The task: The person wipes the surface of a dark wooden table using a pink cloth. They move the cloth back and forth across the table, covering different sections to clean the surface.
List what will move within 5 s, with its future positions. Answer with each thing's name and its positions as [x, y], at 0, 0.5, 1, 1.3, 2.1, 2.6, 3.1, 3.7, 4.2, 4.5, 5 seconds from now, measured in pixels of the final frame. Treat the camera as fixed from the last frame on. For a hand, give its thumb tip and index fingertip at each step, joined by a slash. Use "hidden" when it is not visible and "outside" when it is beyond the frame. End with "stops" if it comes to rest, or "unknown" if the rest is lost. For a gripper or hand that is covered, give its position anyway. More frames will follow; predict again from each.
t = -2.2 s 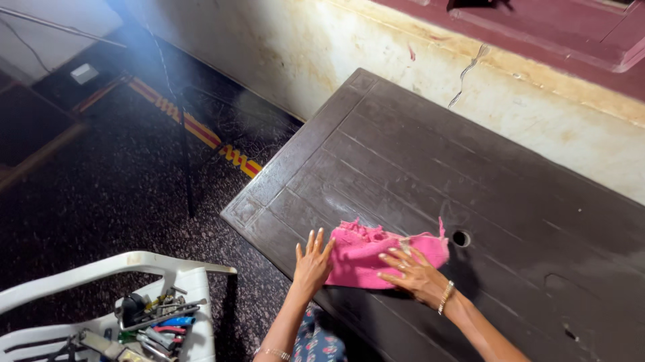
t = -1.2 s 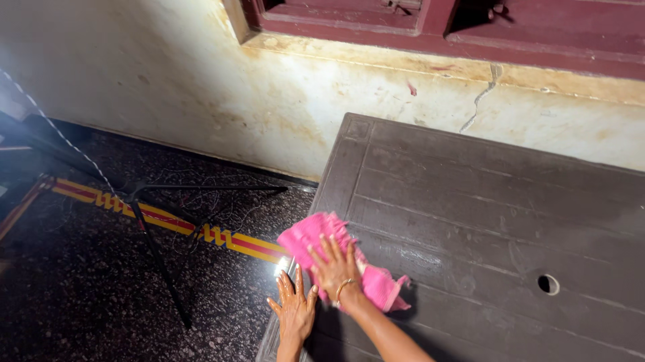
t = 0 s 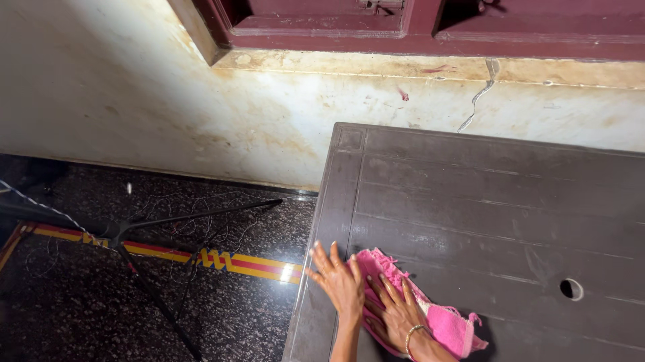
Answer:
pink cloth: [413, 305] [380, 228] [384, 158] [485, 177] [369, 180] [520, 222] [440, 209] [360, 217] [468, 255] [542, 264] [549, 237]
left hand: [351, 256]/[331, 244] [358, 231]/[342, 214] [362, 231]/[347, 217] [364, 229]/[346, 215] [364, 231]/[345, 216] [363, 229]/[344, 217] [365, 231]/[342, 216] [360, 230]/[334, 213] [357, 233]/[340, 218] [376, 248]/[362, 229] [524, 252]/[515, 228]
right hand: [369, 322]/[363, 294] [358, 242]/[348, 215] [354, 151]/[356, 136] [455, 157]/[464, 141] [341, 181]/[340, 164] [490, 206]/[499, 189] [409, 201]/[421, 181] [332, 236]/[325, 212] [436, 250]/[441, 227] [506, 247]/[517, 226] [521, 232]/[521, 210]

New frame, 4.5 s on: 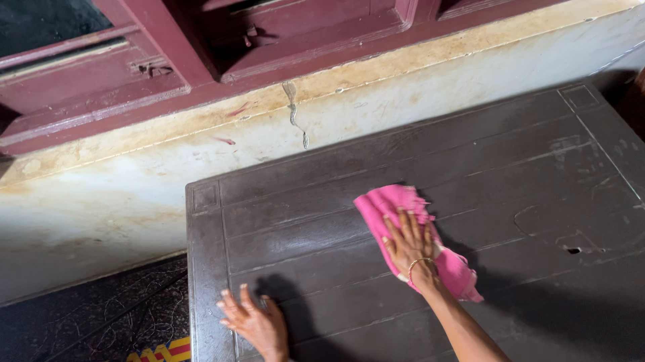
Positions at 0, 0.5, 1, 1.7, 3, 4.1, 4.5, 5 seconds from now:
pink cloth: [415, 242] [418, 212] [458, 192] [418, 160] [603, 136] [443, 218] [544, 187] outside
left hand: [264, 295]/[241, 284] [394, 240]/[379, 222] [401, 235]/[382, 219] [399, 235]/[379, 219] [377, 246]/[359, 230] [395, 234]/[376, 218] [391, 234]/[372, 218] [390, 230]/[372, 214]
right hand: [383, 238]/[386, 215] [395, 217]/[388, 196] [424, 185]/[430, 164] [391, 161]/[389, 143] [577, 115]/[588, 101] [415, 231]/[407, 213] [510, 185]/[507, 168] [622, 193]/[641, 178]

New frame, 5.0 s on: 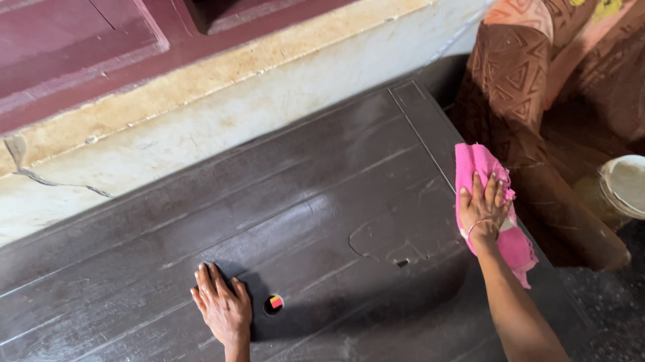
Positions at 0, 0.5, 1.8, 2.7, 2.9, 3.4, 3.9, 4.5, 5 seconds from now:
pink cloth: [492, 209] [384, 269] [350, 331] [271, 323] [222, 346] outside outside outside outside
left hand: [233, 279]/[210, 265] [271, 297]/[248, 278] [313, 329]/[304, 300] outside outside outside outside outside outside
right hand: [459, 191]/[474, 173] [346, 271]/[351, 243] [313, 352]/[313, 318] [230, 334]/[233, 301] outside/[182, 334] outside outside outside outside

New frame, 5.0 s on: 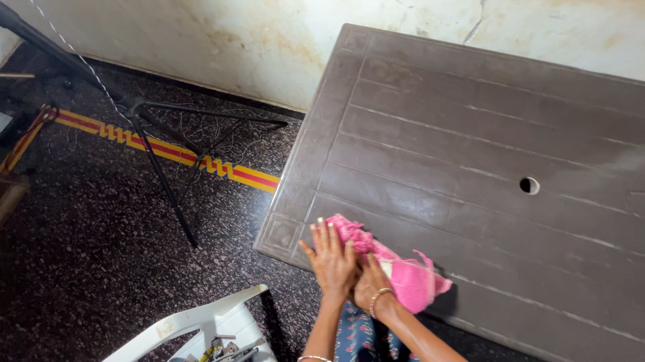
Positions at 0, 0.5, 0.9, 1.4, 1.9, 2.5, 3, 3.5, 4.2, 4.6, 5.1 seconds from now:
pink cloth: [385, 264] [444, 292] [338, 241] [360, 231] [486, 293] [356, 202] [425, 237] [373, 173] [533, 232] [622, 252] outside
left hand: [348, 240]/[329, 224] [342, 243]/[328, 223] [257, 227]/[250, 216] [309, 229]/[291, 211] [336, 224]/[321, 203] [331, 222]/[318, 198] [334, 222]/[318, 201] [335, 221]/[320, 198] [421, 226]/[417, 201] [531, 229]/[527, 207] [534, 230]/[528, 205]
right hand: [345, 286]/[343, 264] [401, 293]/[401, 268] [302, 253]/[301, 229] [327, 236]/[327, 213] [451, 268]/[466, 250] [320, 199]/[323, 181] [393, 216]/[402, 200] [341, 171]/[343, 155] [496, 214]/[503, 199] [586, 233]/[597, 217] [619, 232]/[641, 224]

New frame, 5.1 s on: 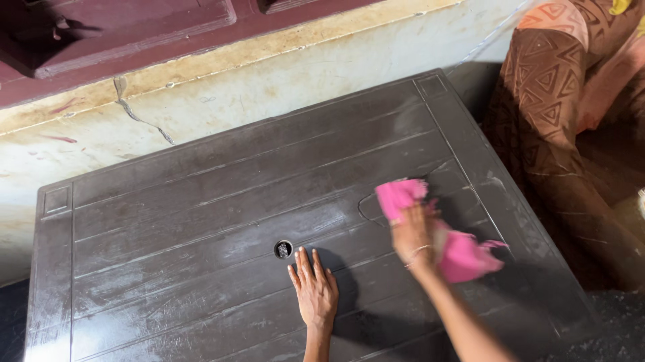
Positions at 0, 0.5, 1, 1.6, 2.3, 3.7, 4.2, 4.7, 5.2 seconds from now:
pink cloth: [433, 231] [385, 218] [500, 211] [436, 257] [390, 289] [405, 318] outside [461, 338] [511, 312]
left hand: [326, 268]/[310, 249] [326, 270]/[307, 250] [323, 270]/[305, 250] [323, 265]/[305, 247] outside/[216, 347] outside outside [340, 334]/[325, 312] [365, 323]/[342, 303]
right hand: [394, 220]/[404, 203] [351, 217]/[349, 195] [471, 187]/[483, 170] [397, 248]/[403, 226] [350, 283]/[353, 260] [362, 313]/[362, 288] outside [430, 341]/[426, 318] [468, 307]/[470, 279]

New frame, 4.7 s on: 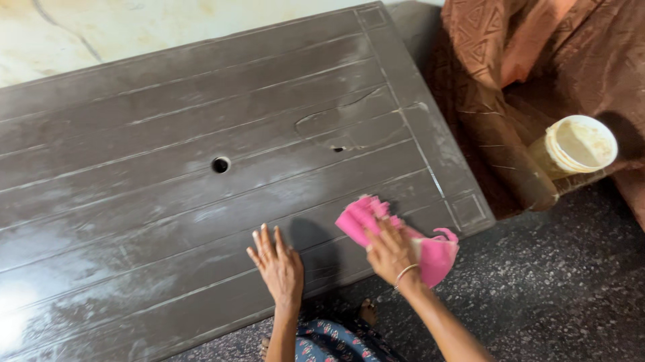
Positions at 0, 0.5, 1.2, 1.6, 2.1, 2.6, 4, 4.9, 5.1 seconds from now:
pink cloth: [397, 239] [440, 218] [428, 207] [460, 212] [450, 159] [445, 143] [388, 44] [486, 206] [482, 195]
left hand: [289, 246]/[274, 227] [313, 237]/[292, 220] [314, 238]/[293, 222] [321, 225]/[304, 206] [380, 144]/[366, 125] [371, 119]/[351, 105] [371, 114]/[349, 99] [364, 123]/[343, 100] [331, 170]/[311, 144]
right hand: [371, 246]/[367, 227] [405, 218]/[407, 194] [393, 206]/[387, 192] [425, 210]/[422, 191] [414, 150]/[421, 132] [416, 137]/[418, 117] [379, 33]/[384, 32] [479, 217]/[484, 201] [467, 220]/[470, 195]

